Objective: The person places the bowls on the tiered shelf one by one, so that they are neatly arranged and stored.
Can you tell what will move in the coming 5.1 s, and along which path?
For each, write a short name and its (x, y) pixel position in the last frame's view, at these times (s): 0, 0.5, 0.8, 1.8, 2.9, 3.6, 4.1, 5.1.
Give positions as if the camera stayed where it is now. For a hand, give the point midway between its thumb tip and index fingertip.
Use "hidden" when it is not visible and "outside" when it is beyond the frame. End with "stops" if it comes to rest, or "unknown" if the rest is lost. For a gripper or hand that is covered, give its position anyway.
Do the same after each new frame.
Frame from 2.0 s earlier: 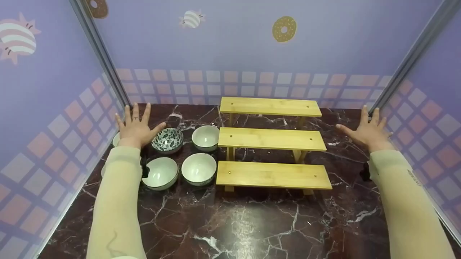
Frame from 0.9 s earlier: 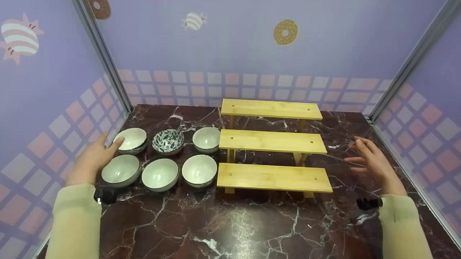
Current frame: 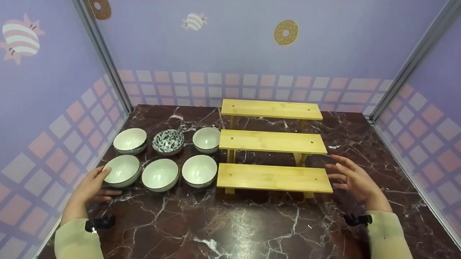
white bowl with dark rim: (122, 171) (122, 171) (122, 171) (122, 171) (123, 167) (143, 151) (171, 134) (239, 109)
left hand: (108, 163) (107, 167) (106, 166) (106, 167) (107, 162) (128, 145) (155, 127) (224, 101)
right hand: (329, 157) (324, 163) (321, 166) (316, 172) stops

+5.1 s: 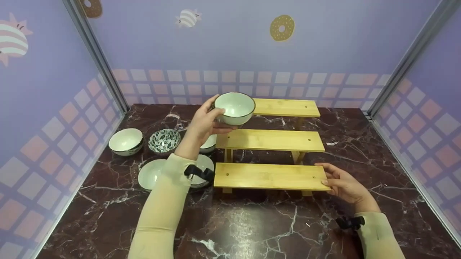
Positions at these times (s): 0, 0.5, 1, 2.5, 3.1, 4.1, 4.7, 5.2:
white bowl with dark rim: (235, 108) (260, 100) (274, 95) (288, 97) stops
left hand: (219, 100) (245, 92) (258, 88) (273, 89) (269, 95) (240, 109) (208, 127) (171, 139)

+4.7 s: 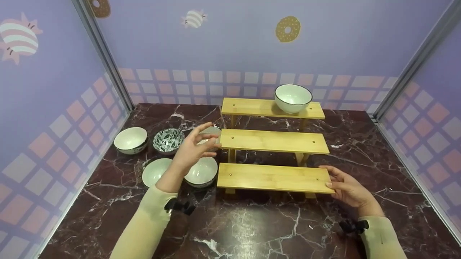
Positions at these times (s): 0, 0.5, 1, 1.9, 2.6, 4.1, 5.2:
white bowl with dark rim: (158, 173) (158, 173) (158, 173) (158, 173) (161, 175) (159, 171) (170, 146)
left hand: (212, 127) (176, 138) (147, 149) (140, 168) (148, 168) (146, 165) (157, 141)

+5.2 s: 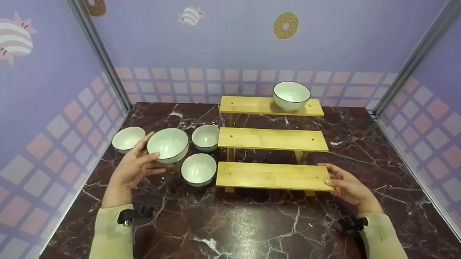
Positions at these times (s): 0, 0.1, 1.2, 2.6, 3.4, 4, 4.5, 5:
white bowl with dark rim: (168, 146) (172, 140) (210, 108) (249, 93) (253, 94) stops
left hand: (154, 140) (158, 135) (196, 100) (237, 86) (241, 87) (241, 86) (237, 90) (228, 96)

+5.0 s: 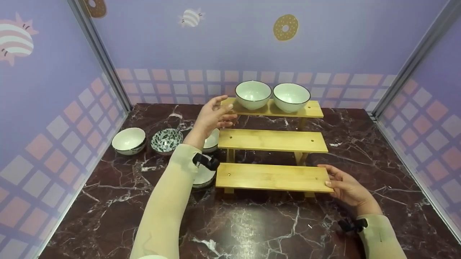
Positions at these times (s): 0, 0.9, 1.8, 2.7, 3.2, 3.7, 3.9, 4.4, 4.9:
left hand: (228, 98) (199, 119) (176, 142) (181, 158) (187, 162) (188, 163) (188, 164) (187, 164) (184, 162)

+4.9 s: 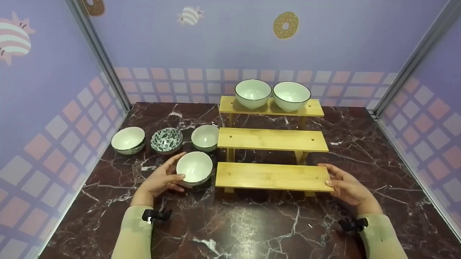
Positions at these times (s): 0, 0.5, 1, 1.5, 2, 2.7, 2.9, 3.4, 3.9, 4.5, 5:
white bowl with patterned outside: (194, 169) (192, 164) (193, 157) (200, 149) (215, 142) (237, 133) (243, 131) (264, 130) (283, 129) (295, 130) (295, 131)
left hand: (184, 161) (181, 157) (181, 151) (187, 143) (202, 135) (224, 126) (230, 123) (251, 121) (270, 121) (281, 122) (282, 122)

